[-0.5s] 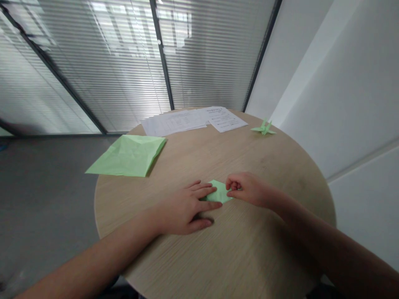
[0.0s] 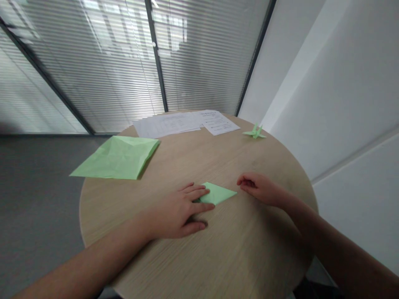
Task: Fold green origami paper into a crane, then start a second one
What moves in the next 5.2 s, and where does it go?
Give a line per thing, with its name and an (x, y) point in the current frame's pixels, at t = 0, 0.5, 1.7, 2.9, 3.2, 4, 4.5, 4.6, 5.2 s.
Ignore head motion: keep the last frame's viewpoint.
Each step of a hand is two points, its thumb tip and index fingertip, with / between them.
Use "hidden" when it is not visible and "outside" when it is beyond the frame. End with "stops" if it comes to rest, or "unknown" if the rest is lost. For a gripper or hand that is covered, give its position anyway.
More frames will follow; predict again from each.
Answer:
partly folded green origami paper: (214, 194) (213, 193) (210, 194) (210, 155) (214, 155) (222, 153) (229, 151) (230, 149) (210, 164)
left hand: (205, 228)/(216, 208) (203, 228)/(216, 208) (202, 201)/(204, 196) (202, 150)/(196, 138) (210, 157)/(201, 141) (219, 176)/(217, 179) (221, 178)/(217, 185) (218, 177)/(214, 184) (205, 162)/(205, 155)
right hand: (243, 187)/(239, 188) (235, 195)/(229, 192) (216, 190)/(212, 183) (212, 159)/(208, 160) (215, 158)/(212, 161) (219, 155)/(217, 160) (227, 150)/(223, 156) (228, 149)/(227, 154) (209, 166)/(206, 166)

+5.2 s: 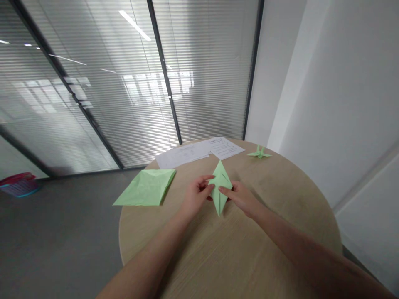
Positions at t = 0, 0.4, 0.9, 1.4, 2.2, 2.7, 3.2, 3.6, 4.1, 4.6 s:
left hand: (215, 185)/(215, 179) (216, 185)/(215, 180) (213, 186)/(215, 187) (214, 184)/(205, 181) (217, 188)/(217, 193) (213, 182)/(215, 192) (215, 185)/(214, 193) (217, 186)/(216, 193) (213, 181)/(214, 182) (213, 187)/(215, 181)
right hand: (219, 188)/(217, 188) (221, 187)/(219, 174) (224, 186)/(221, 186) (225, 186)/(221, 182) (219, 186)/(216, 192) (219, 185)/(215, 190) (221, 183)/(217, 188) (221, 184)/(217, 189) (221, 183)/(217, 187) (226, 177)/(219, 185)

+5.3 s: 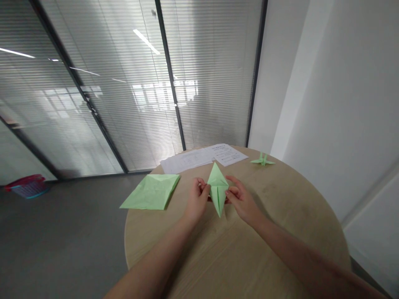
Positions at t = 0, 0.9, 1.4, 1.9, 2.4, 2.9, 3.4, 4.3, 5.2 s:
left hand: (210, 185)/(205, 186) (218, 196)/(216, 182) (209, 197)/(215, 182) (212, 196)/(219, 187) (218, 195)/(221, 186) (221, 202)/(220, 186) (220, 203)/(220, 187) (224, 206)/(220, 185) (219, 195)/(217, 181)
right hand: (225, 192)/(224, 177) (224, 193)/(226, 193) (222, 196)/(228, 193) (230, 190)/(225, 181) (228, 196)/(225, 178) (227, 198)/(224, 178) (223, 197)/(221, 179) (229, 195)/(225, 180) (234, 186)/(230, 178)

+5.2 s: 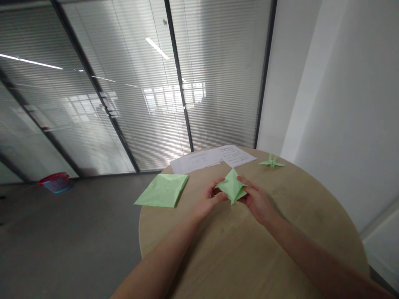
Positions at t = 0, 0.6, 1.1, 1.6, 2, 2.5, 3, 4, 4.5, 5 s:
partly folded green origami paper: (232, 186) (231, 188) (228, 192) (227, 192) (230, 192) (228, 192) (231, 194) (228, 194) (228, 197) (225, 192)
left hand: (227, 195)/(225, 181) (225, 196)/(224, 186) (222, 187)/(220, 187) (218, 194)/(225, 184) (220, 190)/(224, 184) (215, 183)/(225, 184) (223, 186)/(227, 184) (226, 188)/(228, 185) (227, 190)/(228, 185) (224, 189)/(215, 174)
right hand: (243, 186)/(238, 179) (240, 190)/(235, 180) (235, 195)/(232, 183) (235, 196)/(229, 184) (240, 193)/(232, 184) (233, 192)/(227, 185) (237, 187)/(230, 189) (235, 188)/(229, 184) (231, 192)/(229, 184) (227, 196)/(228, 183)

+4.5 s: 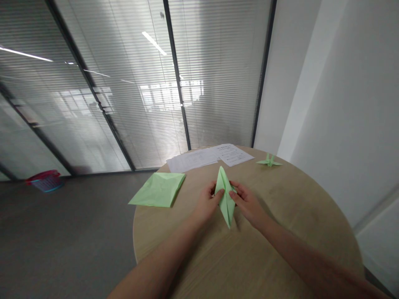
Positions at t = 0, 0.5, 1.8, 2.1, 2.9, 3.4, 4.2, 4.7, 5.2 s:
partly folded green origami paper: (225, 196) (222, 192) (227, 210) (227, 209) (226, 211) (228, 191) (223, 209) (222, 218) (225, 221)
left hand: (224, 190)/(225, 184) (222, 188)/(213, 173) (220, 200)/(219, 202) (216, 197)/(218, 198) (222, 204)/(220, 203) (203, 175)/(196, 164) (221, 187)/(224, 196) (223, 188)/(223, 200) (225, 191)/(227, 202)
right hand: (229, 192)/(226, 183) (225, 195)/(226, 182) (228, 219)/(226, 216) (229, 218)/(227, 215) (230, 219)/(226, 219) (229, 198)/(226, 195) (226, 193)/(226, 195) (224, 196)/(228, 204) (228, 193)/(230, 191)

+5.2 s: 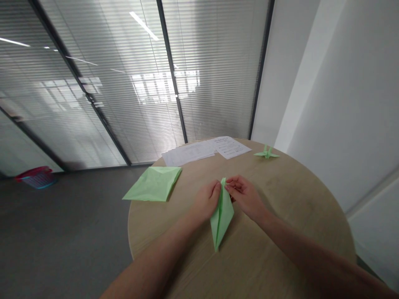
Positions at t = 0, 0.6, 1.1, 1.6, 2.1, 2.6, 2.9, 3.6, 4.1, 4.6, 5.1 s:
partly folded green origami paper: (221, 214) (228, 211) (231, 210) (232, 210) (240, 216) (247, 220) (248, 220) (240, 212) (234, 214) (235, 211) (230, 212)
left hand: (221, 184)/(223, 195) (222, 184)/(227, 187) (221, 184)/(224, 189) (219, 184)/(222, 183) (216, 189)/(220, 186) (216, 198)/(217, 200) (215, 201)/(217, 202) (211, 178)/(211, 180) (219, 182)/(217, 186) (221, 182)/(223, 188) (220, 183)/(221, 189)
right hand: (225, 186)/(227, 184) (228, 185)/(226, 181) (226, 185)/(228, 180) (220, 199)/(218, 191) (227, 208)/(223, 206) (231, 216)/(229, 214) (231, 217)/(229, 215) (226, 202)/(223, 200) (224, 202)/(224, 203) (222, 198)/(220, 197) (225, 186)/(224, 188)

